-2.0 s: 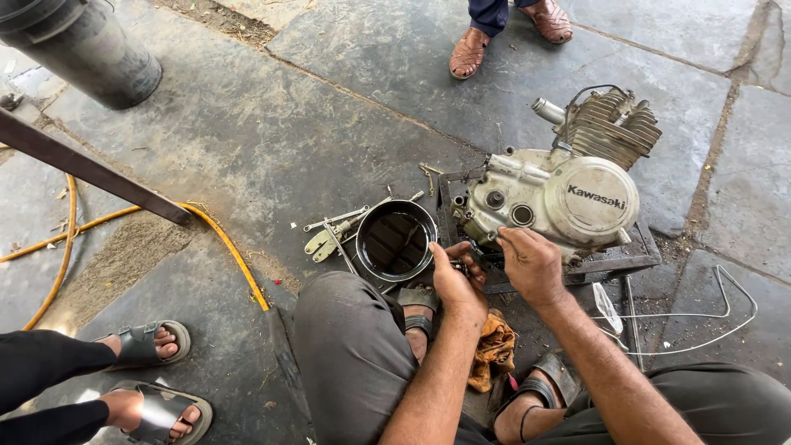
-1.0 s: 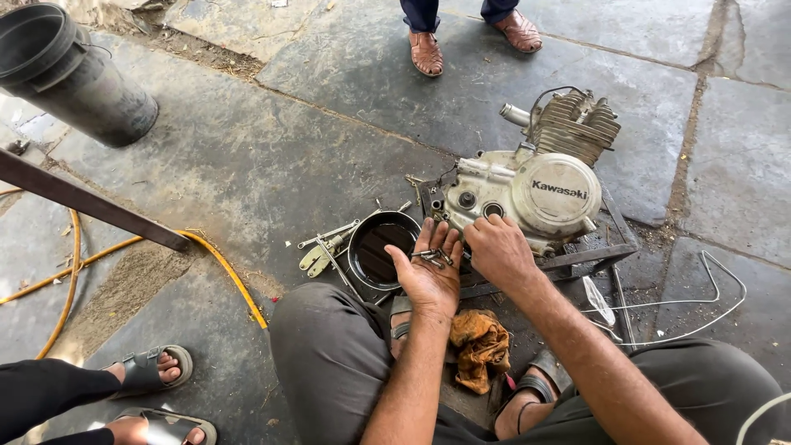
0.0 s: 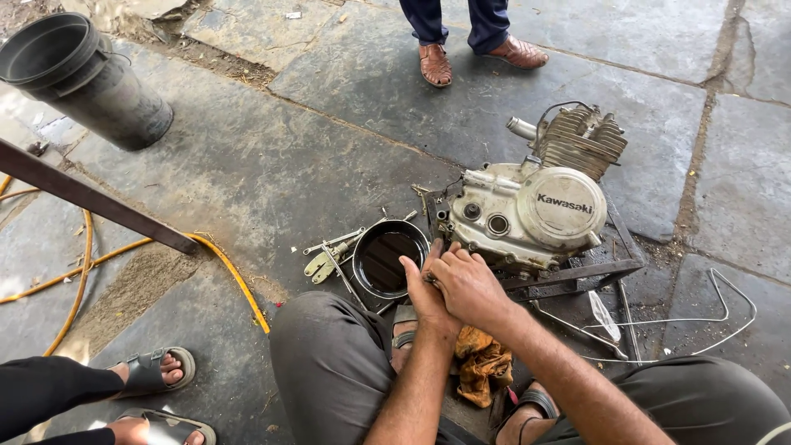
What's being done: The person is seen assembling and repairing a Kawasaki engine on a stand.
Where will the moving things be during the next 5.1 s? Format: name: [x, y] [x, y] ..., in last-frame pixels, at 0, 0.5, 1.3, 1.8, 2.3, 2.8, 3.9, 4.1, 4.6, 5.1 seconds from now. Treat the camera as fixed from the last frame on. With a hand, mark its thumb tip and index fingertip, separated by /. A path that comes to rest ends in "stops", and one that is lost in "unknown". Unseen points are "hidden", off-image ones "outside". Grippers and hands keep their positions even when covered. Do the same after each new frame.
handful of metal bolts: [431, 277] hidden hidden hidden hidden hidden [449, 272] [448, 265] [449, 287] [441, 266]
left hand: [395, 261]/[442, 239] [433, 253]/[446, 253] [441, 248]/[449, 247] [438, 250]/[447, 249] [438, 251]/[447, 250] [437, 251]/[447, 251] [403, 260]/[443, 239] [397, 261]/[437, 236] [408, 269]/[447, 250] [438, 260]/[451, 262]
right hand: [442, 284]/[440, 276] [463, 213]/[449, 211] [452, 231]/[453, 227] [467, 225]/[455, 220] [459, 230]/[453, 224] [454, 234]/[453, 222] [456, 235]/[456, 227] [462, 256]/[458, 246] [459, 291]/[461, 286] [570, 231]/[579, 228]

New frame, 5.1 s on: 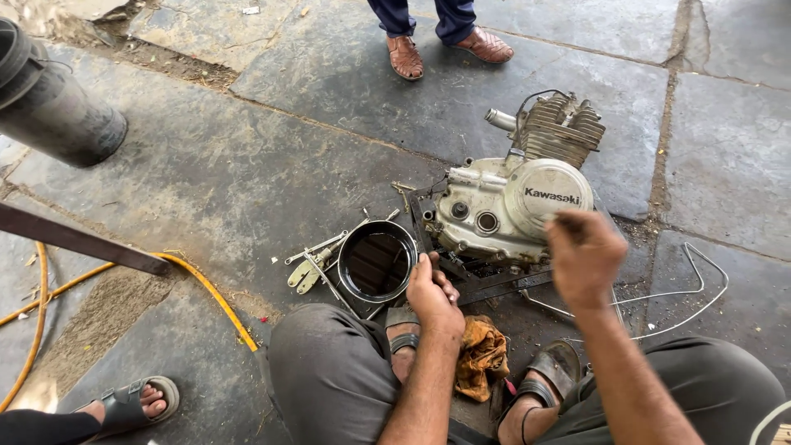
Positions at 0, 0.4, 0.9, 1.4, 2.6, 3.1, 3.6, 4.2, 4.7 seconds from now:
handful of metal bolts: [426, 265] [418, 248] [407, 224] hidden hidden hidden hidden [396, 166] [364, 181]
left hand: [422, 258]/[435, 259] [419, 238]/[427, 237] [393, 196]/[412, 200] [392, 186]/[398, 189] [402, 190]/[410, 194] [402, 191]/[405, 195] [434, 199]/[433, 192] [346, 149]/[395, 126] [345, 159]/[366, 143]
right hand: [551, 218]/[560, 214] [657, 229]/[665, 222] [630, 222]/[634, 217] [575, 188]/[576, 176] [446, 210]/[440, 204] [477, 173]/[471, 175] [505, 171]/[508, 159] [412, 178]/[413, 160] [477, 146]/[474, 146]

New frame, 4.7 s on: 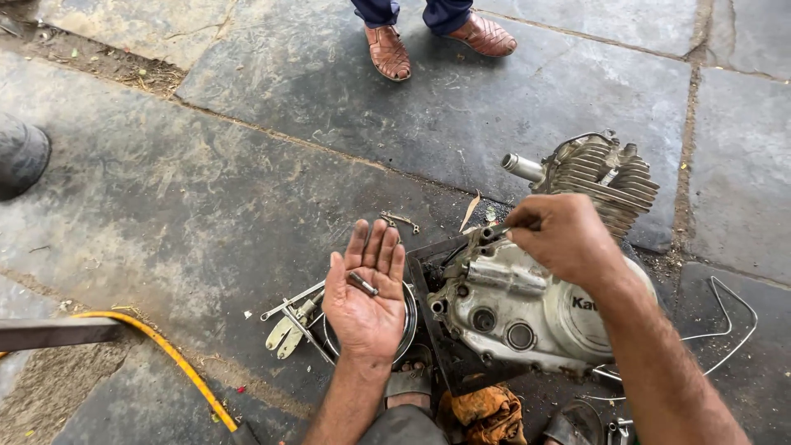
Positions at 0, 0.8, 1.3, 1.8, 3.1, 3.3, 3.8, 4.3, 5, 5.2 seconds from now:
handful of metal bolts: [362, 284] [339, 287] [379, 272] hidden hidden hidden hidden hidden hidden hidden
left hand: [334, 255]/[361, 226] [306, 261]/[332, 233] [306, 258]/[372, 205] [419, 245]/[447, 201] [341, 234]/[331, 229] [343, 251]/[334, 246] [352, 253]/[336, 247] [345, 227]/[334, 216] [475, 163]/[460, 114] [529, 173]/[514, 102]
right hand: [514, 225]/[509, 222] [501, 247]/[501, 259] [441, 266]/[434, 240] [468, 290]/[463, 266] [518, 242]/[516, 235] [518, 246]/[517, 240] [516, 233]/[528, 230] [528, 213]/[550, 235] [521, 235]/[529, 240] [542, 206]/[545, 207]

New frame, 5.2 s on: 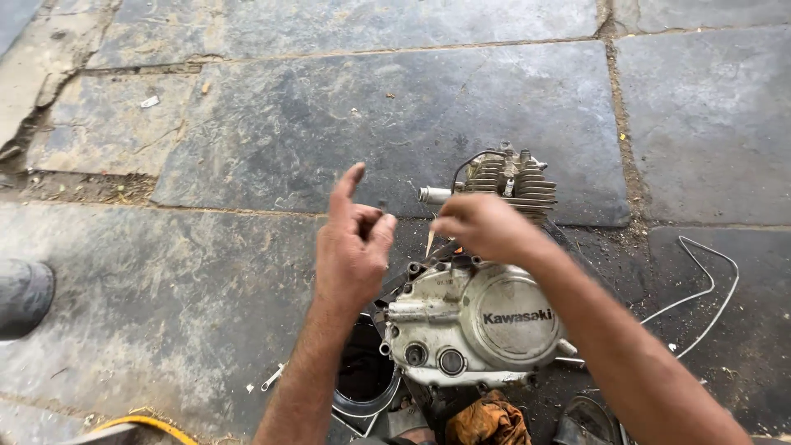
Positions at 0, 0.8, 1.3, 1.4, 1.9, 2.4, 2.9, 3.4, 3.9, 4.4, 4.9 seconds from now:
left hand: [389, 219]/[355, 165] [435, 265]/[434, 256] [433, 271]/[433, 269] [434, 271]/[433, 269] [434, 268]/[432, 263] [432, 262]/[428, 262] [435, 264]/[425, 262] [434, 262]/[417, 264] [449, 273]/[432, 273] [416, 270]/[406, 271] [417, 272]/[404, 273]
right hand: [432, 236]/[443, 231] [490, 250]/[484, 240] [479, 260]/[470, 250] [477, 264]/[468, 256] [472, 253]/[471, 250] [565, 242]/[559, 245] [559, 247]/[549, 242] [586, 252]/[578, 242] [591, 294]/[591, 280] [694, 336]/[696, 325] outside

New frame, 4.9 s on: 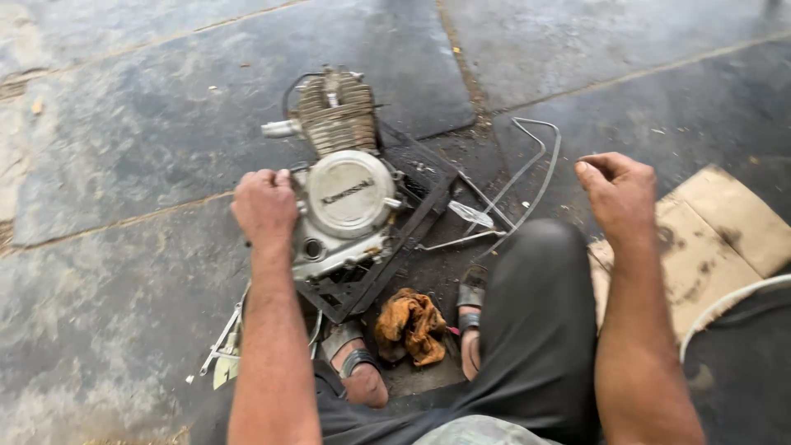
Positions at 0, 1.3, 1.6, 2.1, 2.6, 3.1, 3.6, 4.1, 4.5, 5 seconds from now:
orange cloth rag: [410, 326] [410, 326] [410, 326] [410, 326] [410, 326] [410, 326] [410, 326] [410, 326] [415, 328] [439, 351]
steel T-handle socket wrench: [227, 356] [227, 356] [227, 356] [227, 356] [227, 356] [227, 356] [257, 345] [263, 366] [193, 415] outside
left hand: [284, 171]/[277, 179] [274, 253]/[239, 207] [260, 252]/[220, 206] [247, 251]/[219, 207] [176, 325]/[160, 299] [355, 433]/[351, 440] [301, 345]/[289, 354] [298, 373]/[300, 382] [247, 423]/[240, 426] outside
right hand: [574, 169]/[574, 163] [524, 361]/[531, 353] [530, 394]/[542, 394] [529, 370]/[535, 362] [422, 374]/[428, 362] [428, 381]/[431, 370] [441, 329]/[444, 324] [383, 336]/[392, 334] [408, 310]/[408, 292] [431, 339]/[429, 333]

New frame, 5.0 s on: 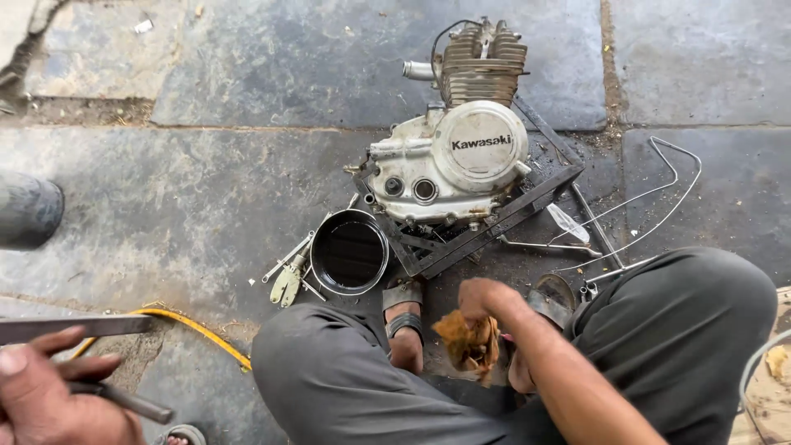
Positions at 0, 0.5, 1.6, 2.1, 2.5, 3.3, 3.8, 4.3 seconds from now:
orange cloth rag: [468, 339] [475, 255] [508, 261] [511, 263] [480, 262] [334, 219] [330, 220] [364, 226]
steel T-handle socket wrench: [105, 396] [524, 193] [535, 185] [564, 211] [514, 238] [471, 318] [485, 269] [448, 309]
left hand: [20, 367]/[43, 355] [496, 270]/[481, 242] [534, 292]/[526, 245] [513, 291]/[513, 274] [512, 266]/[506, 254] [307, 225]/[322, 209] [321, 217]/[332, 203] [351, 206]/[365, 200]
right hand: [470, 319]/[469, 313] [506, 276]/[491, 240] [514, 249]/[508, 230] [601, 182]/[563, 173] [508, 231]/[499, 228] [551, 334]/[495, 323] [584, 320]/[537, 300] [481, 347]/[478, 311]

